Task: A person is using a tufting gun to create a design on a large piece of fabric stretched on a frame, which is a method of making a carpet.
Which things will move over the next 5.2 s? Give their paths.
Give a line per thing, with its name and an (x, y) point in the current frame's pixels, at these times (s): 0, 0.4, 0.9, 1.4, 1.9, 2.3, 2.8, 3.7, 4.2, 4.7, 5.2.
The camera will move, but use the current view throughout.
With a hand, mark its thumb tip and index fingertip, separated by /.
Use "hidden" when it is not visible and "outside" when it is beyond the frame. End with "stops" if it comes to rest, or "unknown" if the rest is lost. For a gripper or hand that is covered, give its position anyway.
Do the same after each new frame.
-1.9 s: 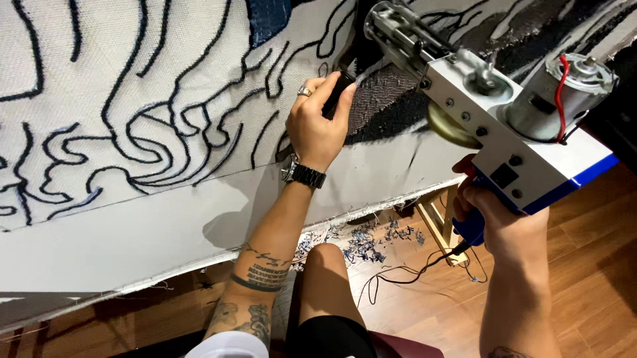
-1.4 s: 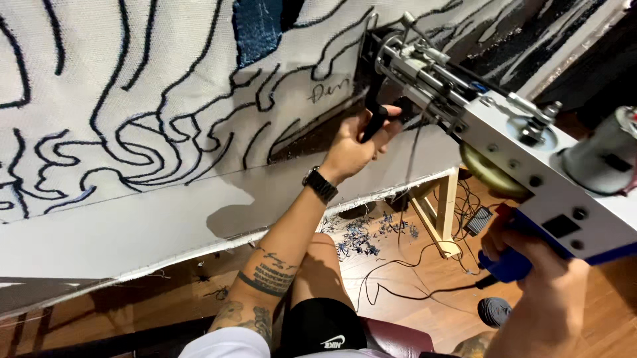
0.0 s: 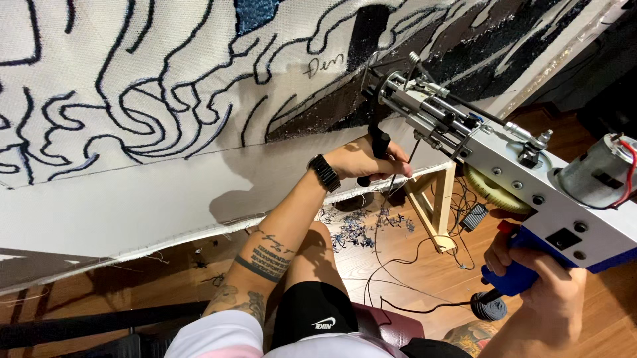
white and blue tufting gun: (518, 184) (514, 183) (496, 174) (477, 168) (465, 161) (425, 144) (417, 136) (428, 120) (481, 164) (506, 188) (487, 200)
left hand: (410, 172)/(410, 178) (405, 177)/(404, 181) (404, 161)/(408, 157) (404, 156)/(401, 151) (400, 147)/(398, 147) (378, 120)/(368, 122) (346, 102)/(339, 123) (346, 85)/(340, 109) (406, 134)/(383, 135) (418, 157)/(425, 165) (404, 180)/(409, 188)
right hand: (518, 248)/(508, 220) (516, 247)/(512, 206) (492, 244)/(488, 221) (473, 239)/(475, 208) (458, 231)/(460, 202) (411, 212)/(408, 221) (402, 195)/(402, 205) (412, 178)/(407, 173) (474, 227)/(477, 204) (499, 252)/(507, 231) (487, 266)/(490, 244)

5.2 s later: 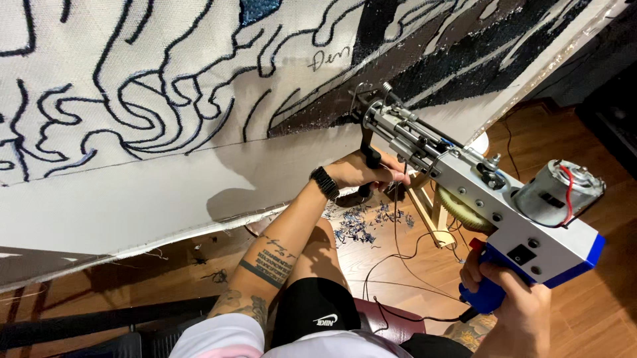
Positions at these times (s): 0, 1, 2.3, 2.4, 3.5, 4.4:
white and blue tufting gun: (486, 197) (495, 185) (498, 198) (495, 199) (452, 210) (461, 213)
left hand: (401, 177)/(407, 185) (354, 118)/(368, 112) (343, 94)/(349, 90) (338, 94)/(348, 89) (371, 176)/(366, 170) (387, 192)/(385, 186)
right hand: (485, 264)/(488, 242) (489, 256)/(466, 219) (494, 269)/(469, 232) (491, 269)/(468, 231) (444, 257)/(462, 240) (453, 250)/(457, 254)

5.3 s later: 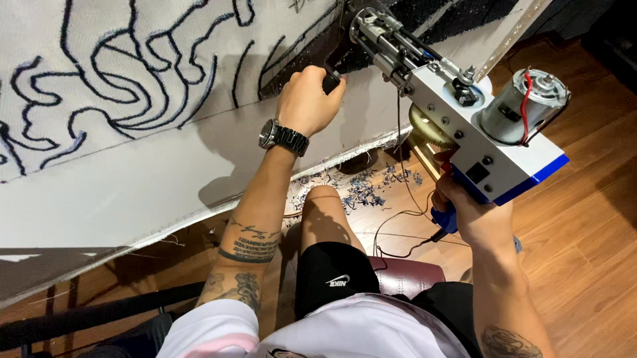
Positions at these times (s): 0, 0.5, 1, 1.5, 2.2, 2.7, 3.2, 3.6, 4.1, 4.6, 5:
white and blue tufting gun: (458, 119) (452, 111) (446, 109) (430, 94) (424, 74) (425, 73) (412, 81) (415, 75) (412, 65) (420, 55) (422, 50)
left hand: (337, 77)/(324, 98) (330, 76)/(319, 96) (328, 75)/(316, 96) (321, 59)/(309, 80) (318, 43)/(297, 55) (320, 41)/(298, 57) (315, 52)/(304, 58) (310, 50)/(302, 53) (304, 42)/(297, 45) (305, 33)/(297, 35) (316, 14)/(292, 33)
right hand: (435, 172)/(434, 177) (430, 166)/(428, 171) (428, 162)/(424, 167) (415, 156)/(415, 155) (402, 127)/(397, 118) (406, 128)/(404, 119) (398, 139)/(397, 154) (404, 136)/(399, 129) (403, 129)/(399, 132) (409, 119)/(402, 122) (417, 123)/(411, 104)

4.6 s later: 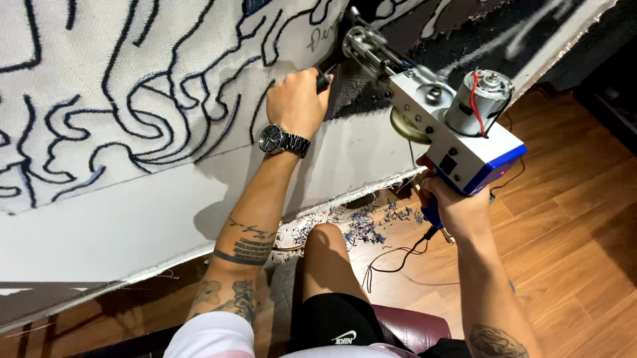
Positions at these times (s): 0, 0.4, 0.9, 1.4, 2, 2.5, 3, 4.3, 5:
white and blue tufting gun: (436, 117) (437, 112) (442, 100) (451, 91) (462, 74) (472, 99) (535, 163) (490, 170) (470, 150)
left hand: (325, 87)/(317, 89) (337, 72)/(312, 87) (337, 60)/(314, 71) (327, 58)/(312, 64) (336, 36)/(316, 46) (362, 55)/(339, 79) (433, 120)/(441, 127) (413, 143)/(420, 146) (398, 122)/(406, 128)
right hand: (426, 177)/(419, 180) (432, 180)/(426, 161) (434, 170)/(433, 153) (439, 163)/(435, 146) (448, 152)/(444, 133) (458, 173)/(456, 134) (518, 240)/(505, 204) (485, 249)/(486, 215) (461, 223)/(463, 195)

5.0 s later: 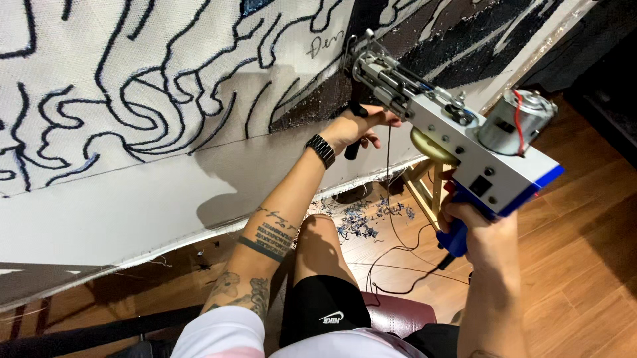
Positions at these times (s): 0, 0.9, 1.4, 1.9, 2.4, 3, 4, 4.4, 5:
white and blue tufting gun: (458, 139) (431, 105) (466, 138) (488, 176) (484, 178) (470, 156) (459, 155) stops
left hand: (391, 112)/(399, 118) (373, 93)/(368, 86) (397, 116)/(405, 112) (410, 148)/(413, 155) (410, 155)/(416, 156) (400, 143)/(402, 140) stops
right hand: (446, 206)/(450, 181) (416, 167)/(415, 151) (452, 206)/(458, 181) (482, 246)/(489, 224) (476, 247)/(481, 226) (460, 220)/(462, 201) (452, 217)/(453, 193) (458, 222)/(459, 197) (456, 223)/(458, 204)

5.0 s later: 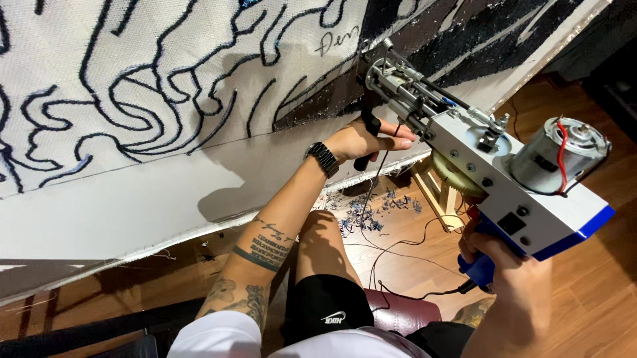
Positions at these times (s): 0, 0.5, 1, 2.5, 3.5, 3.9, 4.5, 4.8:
white and blue tufting gun: (480, 162) (476, 157) (457, 137) (430, 126) (447, 117) (455, 110) (468, 94) (473, 87)
left hand: (408, 144)/(414, 138) (405, 139)/(410, 134) (397, 120)/(397, 119) (340, 96)/(329, 95) (347, 86)/(334, 86) (349, 79)/(340, 82) (351, 68)/(341, 71) (354, 61)/(340, 76)
right hand: (474, 235)/(477, 214) (465, 228)/(466, 198) (448, 207)/(452, 179) (412, 185)/(414, 183) (427, 180)/(425, 175) (435, 177)/(433, 166) (446, 166)/(443, 153) (449, 164)/(448, 148)

